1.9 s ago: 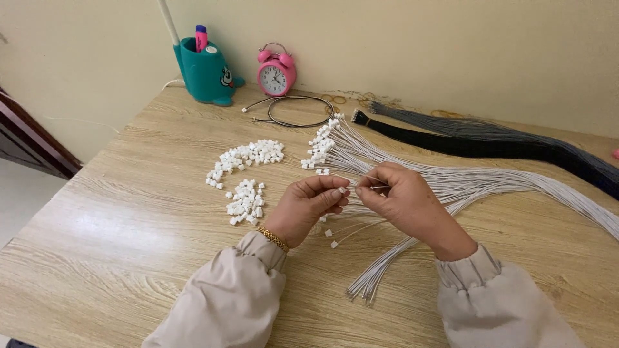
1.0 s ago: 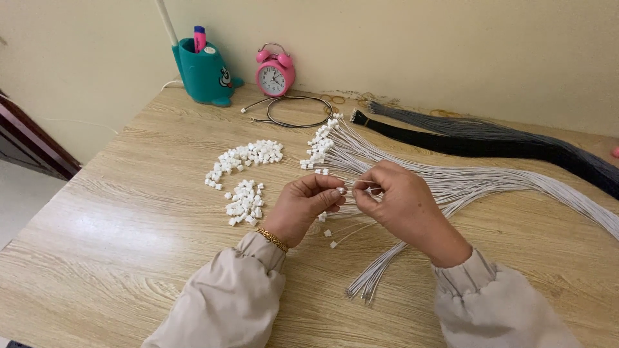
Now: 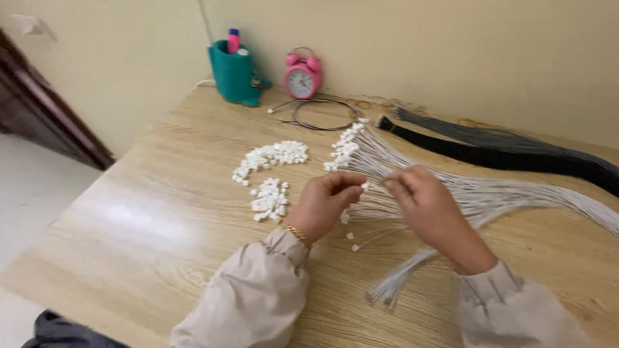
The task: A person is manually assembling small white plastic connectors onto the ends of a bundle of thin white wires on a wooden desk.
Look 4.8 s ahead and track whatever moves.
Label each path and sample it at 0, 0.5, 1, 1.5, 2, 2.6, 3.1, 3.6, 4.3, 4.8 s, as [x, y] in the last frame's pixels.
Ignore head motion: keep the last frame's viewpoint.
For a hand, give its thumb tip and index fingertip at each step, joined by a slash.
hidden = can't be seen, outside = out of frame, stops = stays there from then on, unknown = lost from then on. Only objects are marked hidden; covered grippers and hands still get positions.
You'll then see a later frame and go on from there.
small white plastic connector: hidden hidden [336, 169] [362, 186] [361, 187] [363, 188] [366, 189] [368, 190] hidden hidden
thin white wire: hidden [399, 167] [381, 178] [377, 184] [376, 186] [377, 189] [378, 189] [377, 192] hidden hidden
left hand: [361, 190]/[362, 180] [285, 184]/[280, 182] [338, 178]/[335, 167] [359, 188]/[363, 178] [358, 189]/[361, 179] [359, 189]/[364, 182] [363, 189]/[367, 183] [365, 190]/[368, 184] [295, 192]/[294, 181] [290, 203]/[287, 200]
right hand: [388, 182]/[383, 180] [399, 171]/[401, 170] [386, 182]/[383, 178] [385, 187]/[380, 186] [382, 192]/[381, 189] [383, 194]/[382, 189] [381, 193]/[384, 193] [378, 194]/[380, 195] [388, 220]/[387, 211] [383, 286]/[387, 277]

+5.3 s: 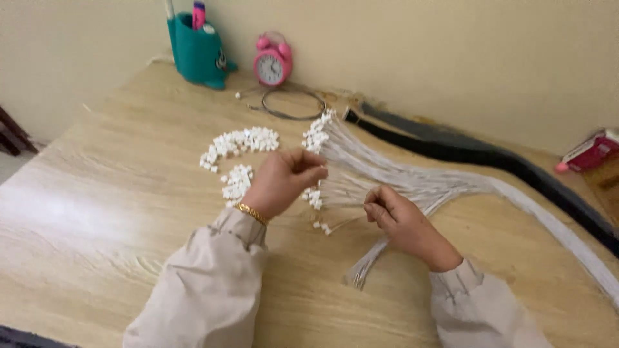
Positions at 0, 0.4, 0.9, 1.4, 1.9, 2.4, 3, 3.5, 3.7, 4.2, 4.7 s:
small white plastic connector: [324, 166] [351, 177] [347, 180] [343, 178] [342, 179] [341, 183] [343, 184] stops
thin white wire: [362, 205] [362, 181] [362, 181] [361, 179] [358, 177] [357, 183] stops
left hand: [325, 171]/[323, 164] [350, 185]/[351, 175] [347, 182]/[347, 181] [342, 179]/[350, 171] [340, 182]/[345, 172] [338, 185]/[344, 177] stops
right hand: [368, 204]/[366, 204] [366, 185]/[361, 185] [370, 183]/[364, 184] [367, 180]/[367, 179] [363, 180]/[362, 177] [362, 185]/[362, 181] [364, 186]/[363, 186] [364, 189]/[363, 190] [363, 190]/[360, 190] [357, 187]/[357, 188] [356, 189]/[355, 188]

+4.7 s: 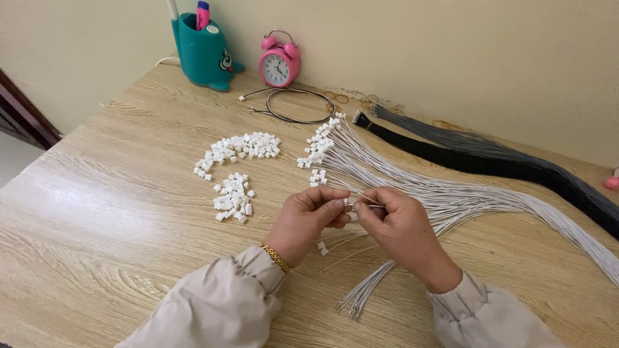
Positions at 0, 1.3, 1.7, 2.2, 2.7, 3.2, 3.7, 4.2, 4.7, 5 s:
small white plastic connector: hidden hidden hidden [338, 199] [336, 201] [339, 204] [339, 205] [345, 207] [333, 165] hidden
thin white wire: hidden [375, 168] [365, 187] [353, 202] [350, 206] [352, 207] [350, 209] [352, 210] [366, 184] hidden
thin white wire: [354, 253] [354, 253] [354, 253] [354, 253] [354, 253] [354, 253] [354, 253] [354, 253] [354, 253] [343, 267]
left hand: [343, 203]/[349, 194] [260, 198]/[253, 189] [277, 179]/[275, 174] [334, 202]/[339, 190] [333, 204]/[337, 194] [336, 206]/[338, 197] [337, 207]/[341, 198] [339, 206]/[344, 200] [279, 183]/[279, 170] [254, 216]/[252, 203]
right hand: [354, 210]/[354, 209] [388, 180]/[377, 172] [373, 191]/[369, 190] [359, 204]/[354, 200] [359, 209]/[354, 210] [358, 211]/[355, 209] [355, 214]/[356, 215] [348, 213]/[353, 217] [380, 194]/[384, 170] [349, 272]/[350, 268]

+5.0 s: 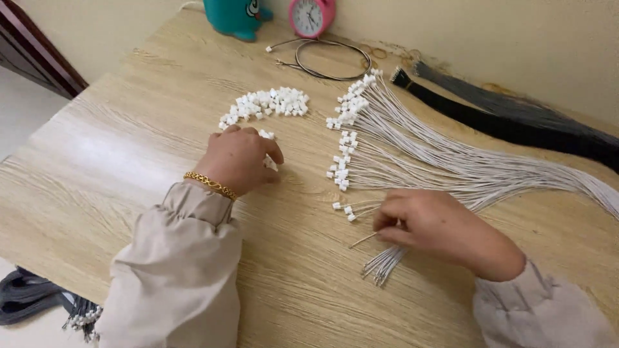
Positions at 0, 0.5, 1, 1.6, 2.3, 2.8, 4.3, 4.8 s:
small white plastic connector: hidden hidden hidden [362, 130] [380, 149] [383, 152] hidden hidden
thin white wire: [373, 235] [361, 244] [374, 203] [414, 148] [405, 158] [405, 158] hidden hidden
left hand: [281, 178]/[278, 164] [273, 187]/[276, 162] [277, 168]/[278, 169] [355, 124]/[364, 119] [374, 143]/[385, 143] [377, 146]/[388, 146] [275, 158]/[270, 146] [260, 146]/[264, 153]
right hand: [379, 240]/[379, 236] [370, 244]/[374, 245] [380, 199]/[383, 204] [414, 153]/[410, 149] [405, 164]/[407, 162] [402, 164]/[404, 165] [388, 251]/[393, 243] [392, 268]/[395, 261]

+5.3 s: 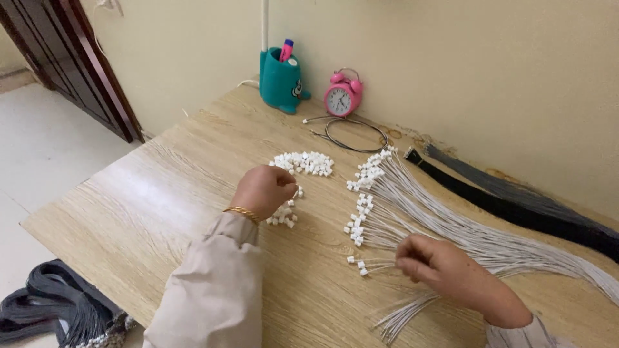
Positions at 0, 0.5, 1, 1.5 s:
small white plastic connector: hidden [357, 189] [381, 211] [385, 217]
thin white wire: [391, 266] [403, 228] stops
left hand: [291, 187]/[294, 190] [354, 186]/[359, 184] [376, 208]/[383, 205] [382, 223]/[382, 212]
right hand: [398, 265]/[400, 268] [412, 236]/[404, 231] [413, 228]/[406, 221] [409, 230]/[405, 226]

